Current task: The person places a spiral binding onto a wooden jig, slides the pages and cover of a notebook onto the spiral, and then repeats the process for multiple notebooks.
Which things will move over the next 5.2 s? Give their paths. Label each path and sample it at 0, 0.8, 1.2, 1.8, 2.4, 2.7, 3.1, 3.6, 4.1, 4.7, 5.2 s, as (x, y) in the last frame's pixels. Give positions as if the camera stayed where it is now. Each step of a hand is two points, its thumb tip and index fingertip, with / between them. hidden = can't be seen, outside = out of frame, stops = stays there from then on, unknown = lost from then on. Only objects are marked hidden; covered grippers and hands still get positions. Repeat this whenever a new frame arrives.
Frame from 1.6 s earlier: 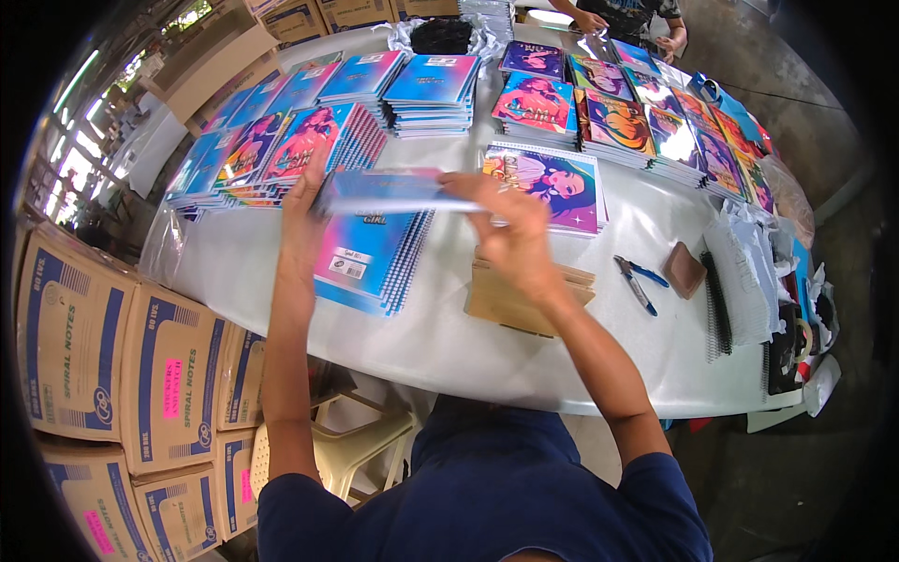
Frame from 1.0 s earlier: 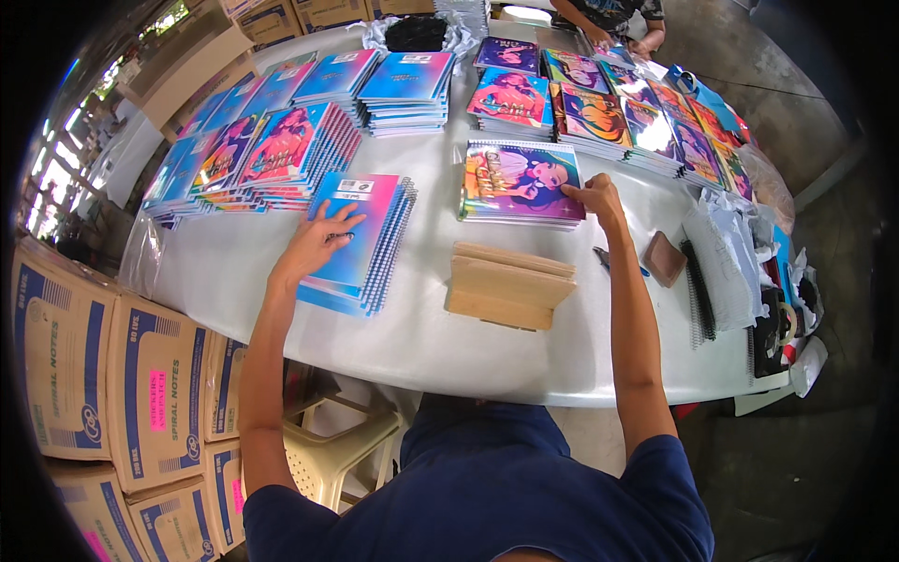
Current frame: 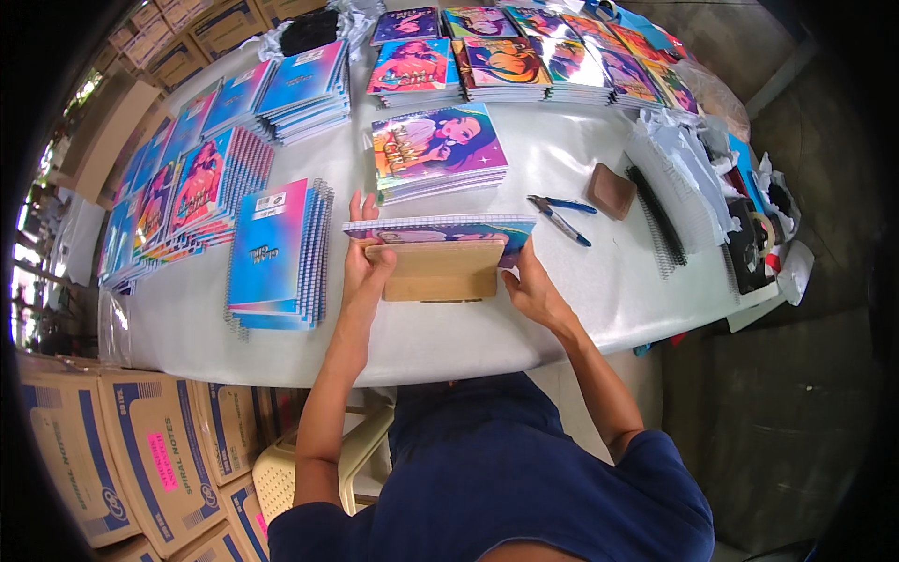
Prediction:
blue and pink Glam Girl notebook: (440, 232) (443, 234) (443, 234) (404, 236) (386, 240) (374, 234) (464, 235) (457, 235) (453, 235) (438, 236) (426, 234)
black spiral coil: hidden hidden (600, 199) (569, 233) (572, 243) (558, 235) (543, 229) (521, 227) (527, 229) (488, 221) (458, 221)
brown rubber pad: (611, 191) (611, 191) (611, 191) (611, 191) (557, 196) (543, 202) (524, 192) (503, 191) (487, 202) (441, 198) (428, 186)
left hand: (394, 248)/(357, 195) (327, 223)/(277, 182) (502, 230)/(499, 154) (528, 239)/(539, 188) (508, 250)/(515, 166) (496, 240)/(487, 148) (481, 241)/(470, 148) (453, 239)/(443, 148) (448, 238)/(433, 148) (419, 242)/(385, 157) (388, 236)/(341, 181)
right hand: (500, 275)/(498, 230) (640, 180)/(641, 173) (571, 206)/(567, 188) (549, 230)/(550, 223) (577, 195)/(557, 187) (578, 182)/(542, 187) (563, 163)/(526, 187) (543, 149)/(508, 182) (504, 197)/(484, 202) (460, 182)/(448, 191) (465, 128)/(434, 168)

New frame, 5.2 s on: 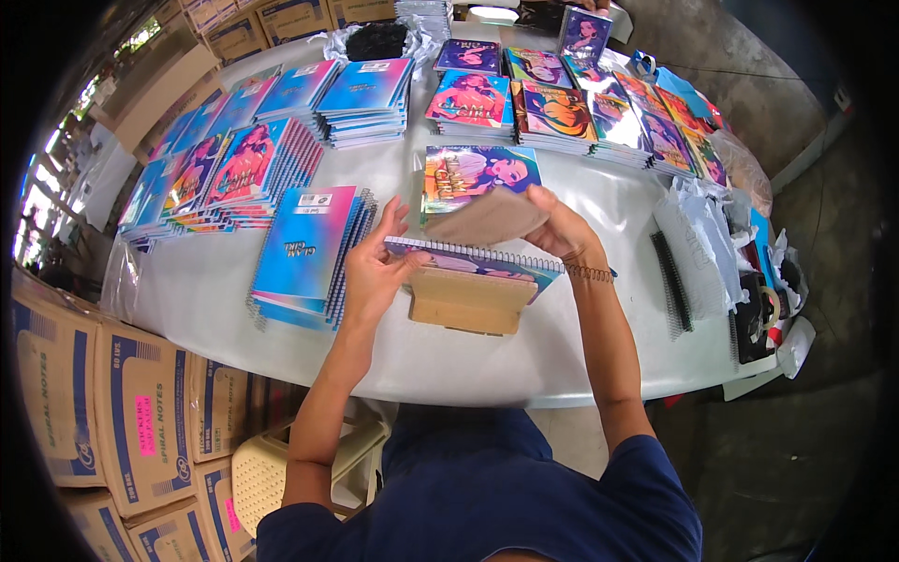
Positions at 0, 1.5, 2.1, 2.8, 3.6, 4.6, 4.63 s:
blue and pink Glam Girl notebook: (471, 263) (463, 240) (448, 232) (309, 236) stops
blue and pink Glam Girl notebook: (480, 174) (480, 174) (480, 174) (480, 174) (517, 200) (484, 268) (484, 268)
black spiral coil: (503, 257) (495, 267) (495, 251) (344, 252) hidden hidden hidden
brown rubber pad: (486, 219) (638, 243) stops
blue-handled pliers: hidden (583, 257) (504, 317) (573, 253) hidden (615, 256) (615, 256)
left hand: (433, 257)/(397, 195) (479, 290)/(486, 233) (461, 281)/(484, 236) (320, 312)/(326, 261) (432, 178)/(440, 171) (375, 253)/(340, 198) (374, 252)/(338, 196)
right hand: (527, 173)/(489, 203) (579, 271)/(581, 249) (496, 333)/(493, 308) (575, 234)/(578, 221) (577, 245)/(591, 240) (666, 259)/(669, 258) (668, 259)/(670, 257)

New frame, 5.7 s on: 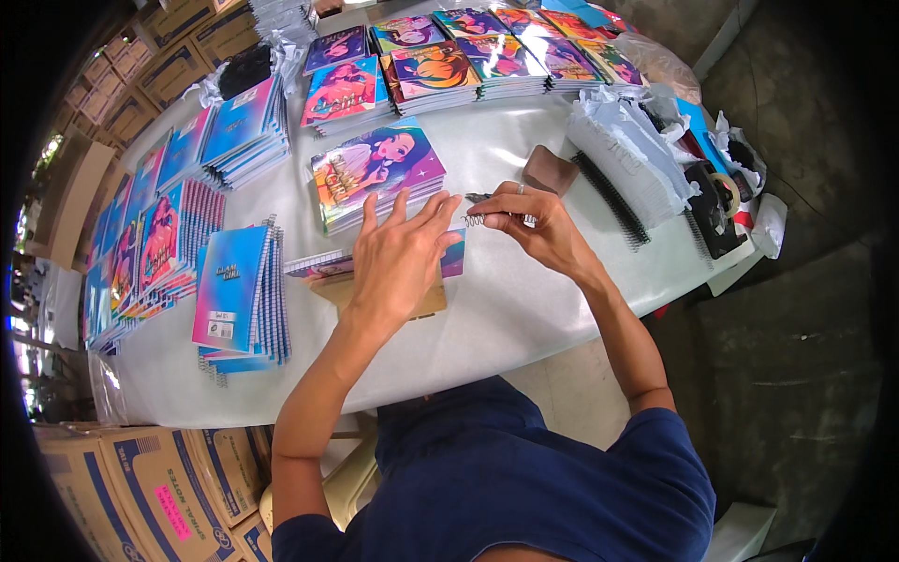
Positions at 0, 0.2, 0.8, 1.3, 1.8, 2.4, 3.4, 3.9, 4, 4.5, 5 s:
blue and pink Glam Girl notebook: (341, 263) (339, 264) (353, 268) (332, 272) (405, 257) (394, 254) (386, 259) (383, 255) (384, 253) (384, 252) (355, 224)
black spiral coil: (506, 221) (502, 225) (510, 247) (491, 232) (472, 228) (447, 232) (419, 237) (394, 245) (389, 239) (376, 243) (351, 234)
brown rubber pad: (549, 170) (549, 170) (544, 168) (502, 174) (468, 197) (423, 212) (367, 217) (343, 231) (341, 226) (372, 186) (559, 173)
left hand: (456, 238)/(456, 197) (451, 244)/(457, 198) (473, 255)/(478, 193) (447, 253)/(432, 165) (436, 256)/(403, 163) (402, 259)/(366, 174) (361, 265)/(302, 190) (336, 264)/(259, 213) (332, 264)/(256, 218) (314, 256)/(311, 221) (326, 300)/(303, 234)
right hand: (482, 222)/(473, 212) (484, 235)/(479, 232) (535, 196)/(531, 176) (512, 183)/(490, 173) (482, 195)/(454, 205) (444, 196)/(429, 204) (385, 203)/(373, 214) (357, 208)/(355, 222) (355, 214)/(357, 223) (394, 172)/(395, 176) (496, 210)/(493, 187)

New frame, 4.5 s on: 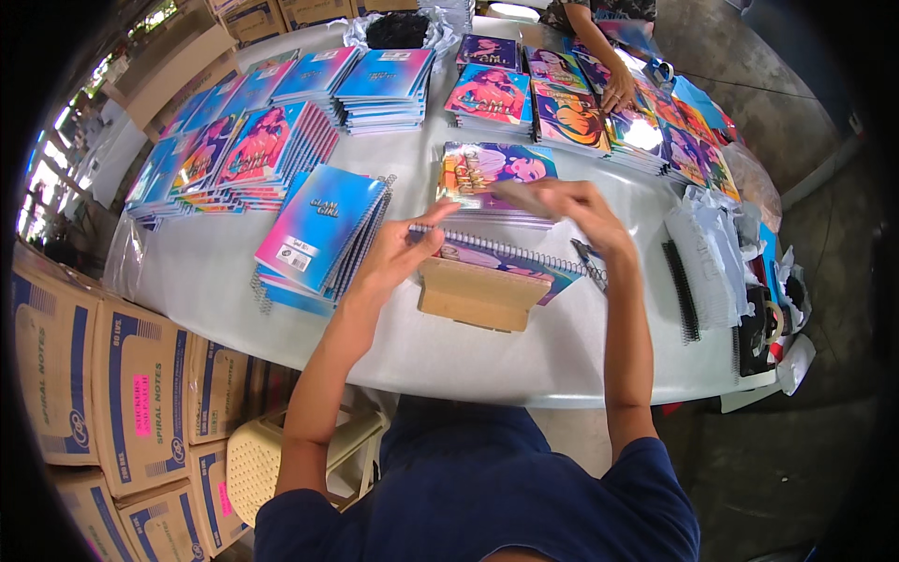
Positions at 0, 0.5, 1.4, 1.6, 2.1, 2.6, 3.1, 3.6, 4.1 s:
blue and pink Glam Girl notebook: (494, 259) (516, 225) (470, 237) (464, 234) (328, 190) (259, 182) (285, 139) (305, 217) (316, 227)
black spiral coil: (499, 249) (509, 233) (517, 254) (510, 258) (328, 185) (250, 160) (241, 128) (353, 219) (356, 232)
brown rubber pad: (520, 198) (654, 254) stops
blue-handled pliers: (591, 263) (589, 254) (525, 320) (518, 331) (580, 254) (581, 265) stops
left hand: (443, 233)/(441, 200) (462, 280)/(466, 211) (476, 291)/(504, 243) (470, 284)/(497, 241) (289, 226)/(283, 177) (225, 209)/(202, 171) (203, 181)/(213, 142) (273, 170)/(275, 142) (318, 252)/(332, 219)
right hand: (542, 195)/(531, 198) (590, 264)/(595, 243) (519, 337)/(517, 309) (520, 326)/(506, 318) (576, 242)/(577, 227) (383, 214)/(356, 198) (354, 155)/(359, 131) (369, 236)/(354, 233) (550, 188)/(570, 197)

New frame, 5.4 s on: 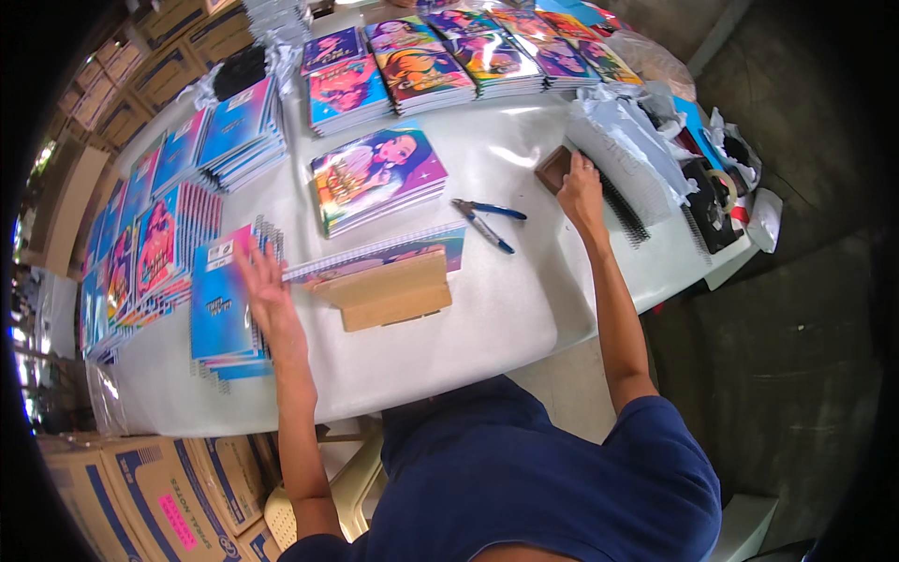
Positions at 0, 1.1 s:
left hand: (268, 295)/(242, 245) (301, 252)/(242, 206)
right hand: (565, 180)/(565, 155) (597, 178)/(593, 170)

